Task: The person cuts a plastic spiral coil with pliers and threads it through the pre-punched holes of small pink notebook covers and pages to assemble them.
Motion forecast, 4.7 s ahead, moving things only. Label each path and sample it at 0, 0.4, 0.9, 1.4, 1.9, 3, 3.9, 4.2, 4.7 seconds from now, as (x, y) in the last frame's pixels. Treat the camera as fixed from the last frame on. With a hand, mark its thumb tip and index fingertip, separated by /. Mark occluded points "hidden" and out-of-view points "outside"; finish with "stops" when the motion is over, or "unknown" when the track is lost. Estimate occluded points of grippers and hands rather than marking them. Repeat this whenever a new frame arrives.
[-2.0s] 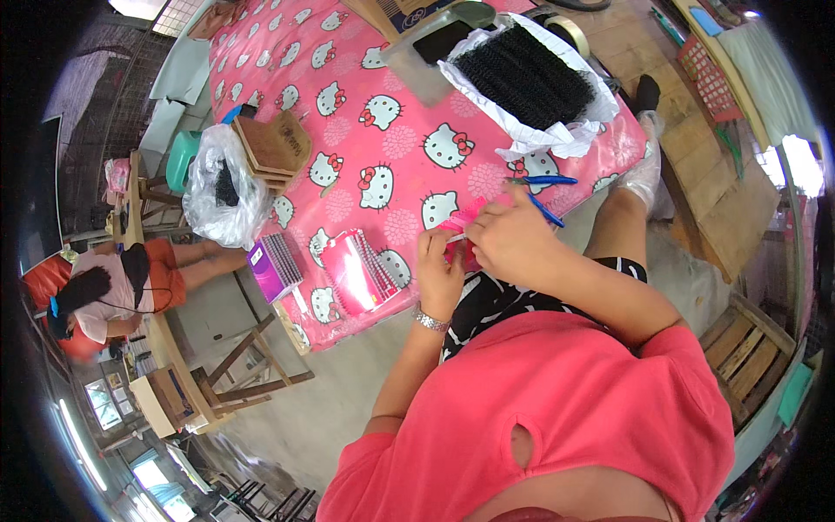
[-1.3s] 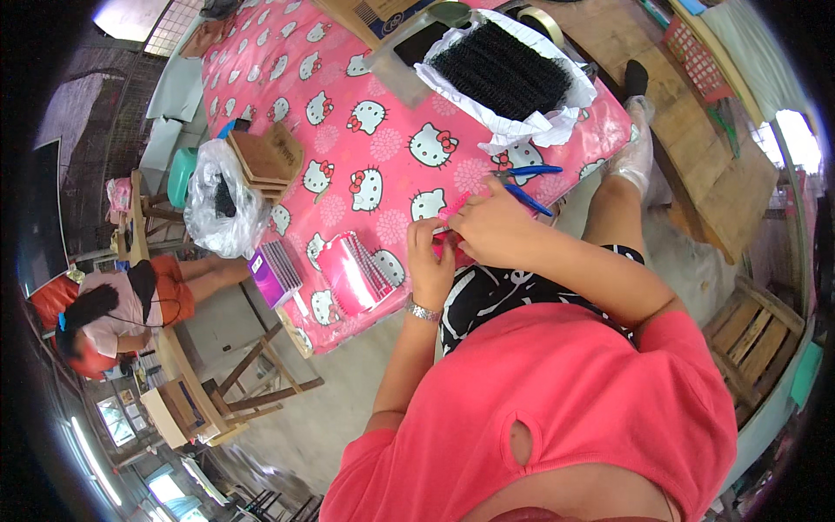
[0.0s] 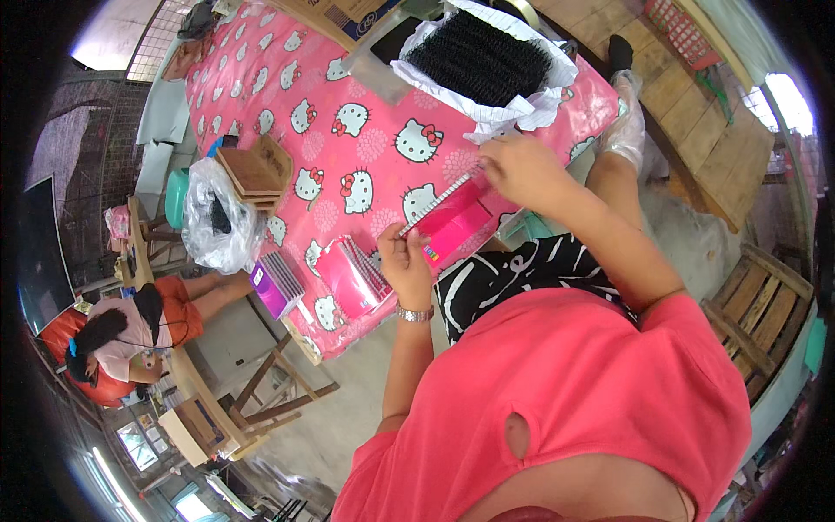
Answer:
blue-handled cutting pliers: (513, 182) (514, 200) (439, 247) (474, 260) (495, 263) (483, 265) (500, 258) (497, 255) (488, 255)
small pink spiral notebook: (444, 215) (446, 214) (453, 210) (468, 212) (472, 217) (455, 226) (450, 237) stops
left hand: (415, 231)/(406, 227) (412, 236)/(409, 231) (413, 241)/(409, 229) (398, 237)/(398, 222) (442, 241)/(436, 240) (452, 261)/(465, 265) (343, 264)/(351, 261) (217, 235)/(223, 234) (309, 275)/(304, 274)
right hand: (486, 180)/(483, 158) (505, 222)/(509, 175) (454, 265)/(434, 231) (482, 265)/(462, 257) (511, 271)/(496, 246) (498, 260)/(495, 248) (496, 284)/(501, 258) (497, 279)/(496, 251) (491, 277)/(484, 245)

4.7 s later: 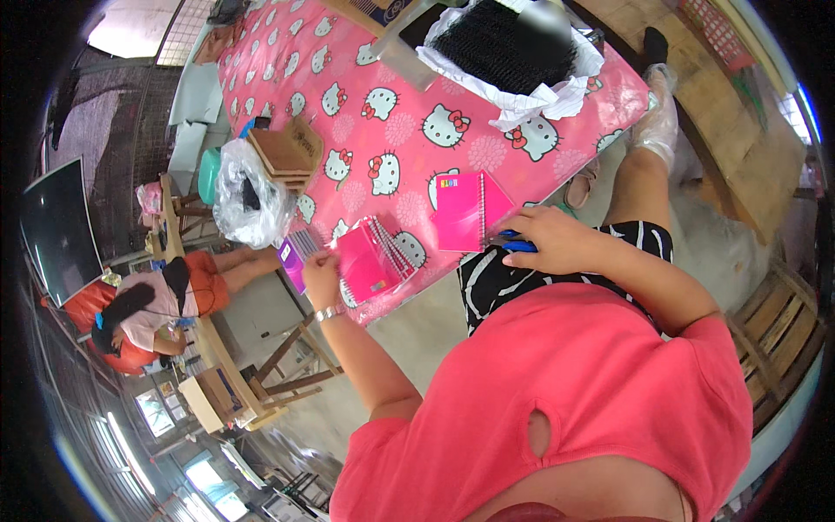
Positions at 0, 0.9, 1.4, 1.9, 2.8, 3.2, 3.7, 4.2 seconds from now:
blue-handled cutting pliers: (510, 241) (531, 221) (521, 221) (526, 233) (523, 236) (528, 237) (527, 239) (544, 225)
small pink spiral notebook: (364, 262) (478, 192) (472, 199) (478, 204) (471, 205) (472, 205) (467, 204) (463, 208)
left hand: (336, 250)/(332, 249) (495, 230)/(490, 231) (502, 229)/(523, 244) (485, 230)/(507, 239) (485, 232)/(508, 233) (484, 233)/(510, 227) (483, 229)/(507, 222) (415, 231)/(433, 227)
right hand: (512, 264)/(508, 231) (540, 231)/(537, 205) (534, 215)/(529, 207) (541, 236)/(531, 219) (536, 247)/(530, 225) (534, 248)/(527, 231) (531, 248)/(526, 234) (538, 247)/(542, 227)

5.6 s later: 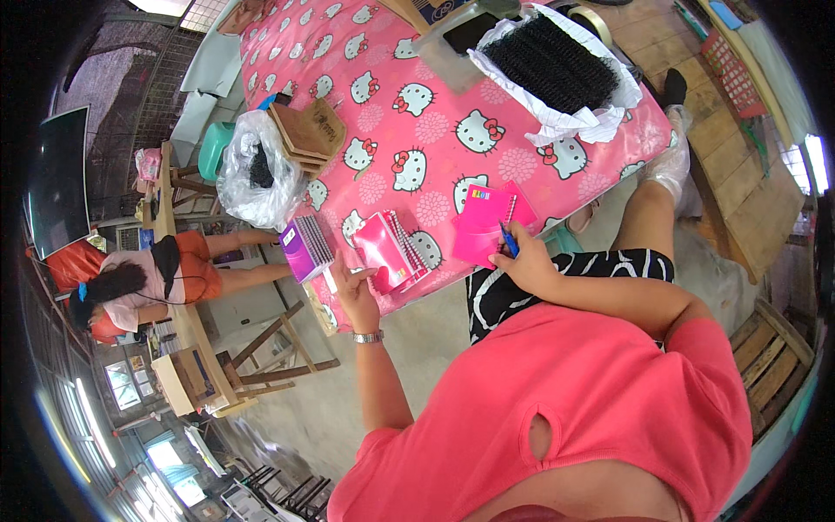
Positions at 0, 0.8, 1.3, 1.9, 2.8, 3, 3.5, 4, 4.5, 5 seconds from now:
blue-handled cutting pliers: (509, 241) (536, 165) (553, 167) stops
small pink spiral notebook: (485, 213) (378, 246) hidden hidden hidden hidden hidden hidden hidden hidden
small pink spiral notebook: (476, 244) (476, 244) (500, 218) (499, 219) (500, 215) (485, 220) (479, 207) (483, 218) (490, 220) (500, 223)
black plastic spiral coil: hidden hidden (543, 56) (521, 98) (535, 144) (524, 148) (513, 190) (523, 215) (523, 220) (515, 219)
left hand: (366, 272)/(370, 260) (375, 244)/(363, 231) (490, 211)/(487, 190) (496, 212)/(488, 189) (492, 220)/(494, 204) (492, 227)/(501, 209) (497, 209)/(499, 193) (506, 226)/(505, 211) (515, 229)/(513, 211) (508, 228)/(506, 209)
right hand: (495, 258)/(508, 240) (534, 180)/(537, 153) (548, 63)/(550, 58) (551, 120)/(526, 98) (555, 157)/(535, 143) (553, 160)/(529, 146) (539, 193)/(518, 189) (552, 214)/(531, 208) (536, 222)/(526, 202) (529, 230)/(522, 211)

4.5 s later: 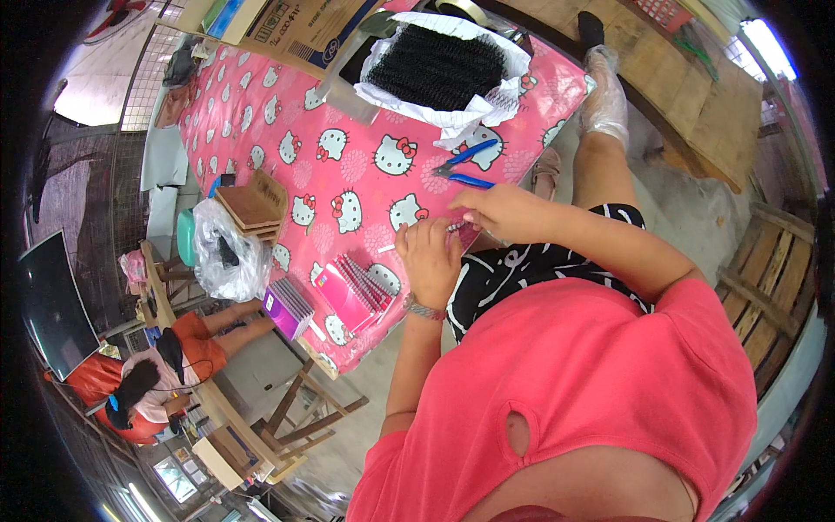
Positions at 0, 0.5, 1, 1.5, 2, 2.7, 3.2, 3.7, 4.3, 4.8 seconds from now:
blue-handled cutting pliers: (461, 166) (461, 166) (461, 166) (461, 166) (461, 166) (461, 166) (461, 166) (461, 166) (457, 161) (402, 259)
small pink spiral notebook: (431, 235) (441, 234) (436, 247) (433, 244) (431, 238) (415, 259) (407, 249) (411, 251) (401, 223) (399, 221)
black plastic spiral coil: (457, 226) (448, 229) (436, 239) (431, 236) (429, 234) (407, 248) (403, 244) (399, 245) (392, 222) (388, 221)
left hand: (455, 237)/(446, 221) (448, 237)/(439, 221) (442, 246)/(430, 232) (437, 247)/(427, 231) (437, 247)/(425, 231) (419, 252)/(411, 235) (413, 249)/(405, 233) (411, 246)/(399, 238) (382, 251)/(380, 248) (387, 255)/(385, 252)
right hand: (470, 224)/(454, 208) (465, 234)/(452, 218) (460, 253)/(453, 233) (463, 252)/(459, 235) (462, 249)/(458, 233) (430, 249)/(424, 240) (423, 244)/(419, 235) (421, 240)/(414, 232) (475, 188)/(470, 163) (428, 273)/(420, 250)

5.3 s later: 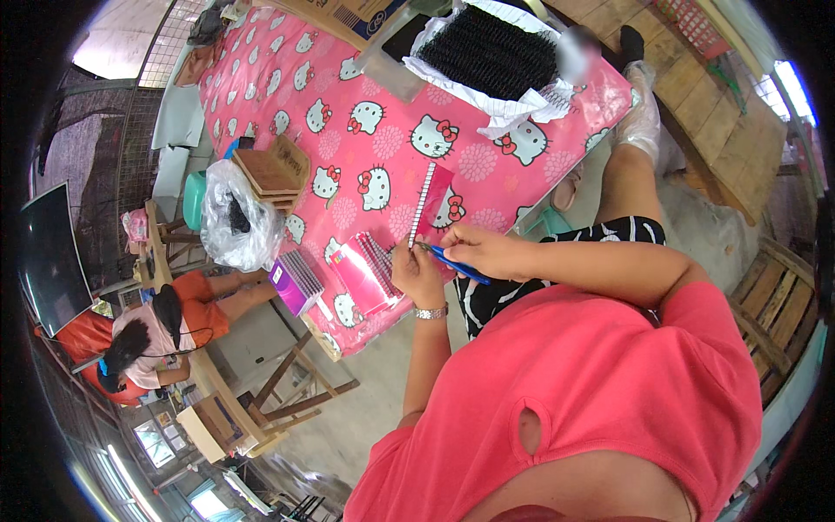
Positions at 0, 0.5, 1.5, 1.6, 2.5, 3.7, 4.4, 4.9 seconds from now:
blue-handled cutting pliers: (451, 261) (510, 274) (493, 267) (494, 267) (504, 239) (487, 173) stops
small pink spiral notebook: (432, 205) (450, 242) (440, 236) (441, 235) (328, 260) (355, 283) hidden hidden
stack of pink spiral notebooks: (365, 273) (365, 273) (365, 273) (365, 273) (365, 273) (365, 273) (399, 262) (408, 243)
black plastic spiral coil: (421, 205) (459, 235) (462, 233) (461, 233) (343, 246) (368, 272) hidden hidden
left hand: (412, 243)/(411, 235) (443, 212)/(441, 203) (457, 265)/(468, 276) (456, 265)/(469, 275) (350, 286)/(362, 275) (272, 253)/(264, 249) (389, 271)/(377, 251) (425, 261)/(385, 235)
right hand: (443, 260)/(445, 256) (519, 286)/(511, 269) (508, 267)/(498, 250) (508, 268)/(497, 250) (511, 256)/(502, 228) (460, 211)/(442, 184) (410, 261)/(410, 223) (435, 262)/(413, 212)

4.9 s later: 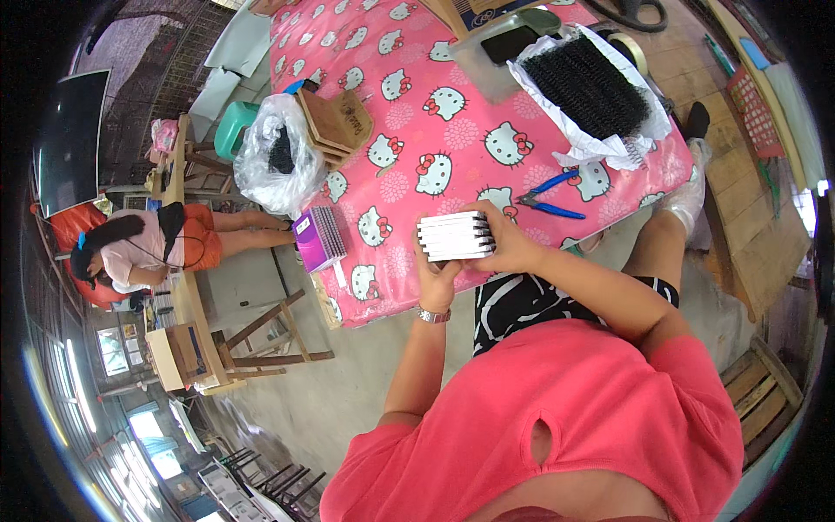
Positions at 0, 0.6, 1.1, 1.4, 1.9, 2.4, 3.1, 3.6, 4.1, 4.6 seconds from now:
stack of pink spiral notebooks: (455, 238) (459, 258) (458, 221) (436, 232) (445, 242) (382, 234) (340, 219) stops
left hand: (459, 260)/(428, 222) (437, 254)/(441, 232) (437, 243)/(391, 199) (446, 265)/(419, 233) (457, 265)/(453, 246) (379, 245)/(383, 233) (312, 244)/(320, 243) (375, 271)/(348, 263) (410, 190)/(379, 187) (394, 186)/(367, 191)
right hand: (470, 263)/(466, 209) (493, 274)/(456, 265) (480, 247)/(478, 194) (468, 260)/(459, 203) (466, 267)/(455, 211) (401, 245)/(412, 230) (348, 232)/(371, 217) (566, 187)/(564, 177) (569, 189)/(576, 178) (569, 188)/(575, 179)

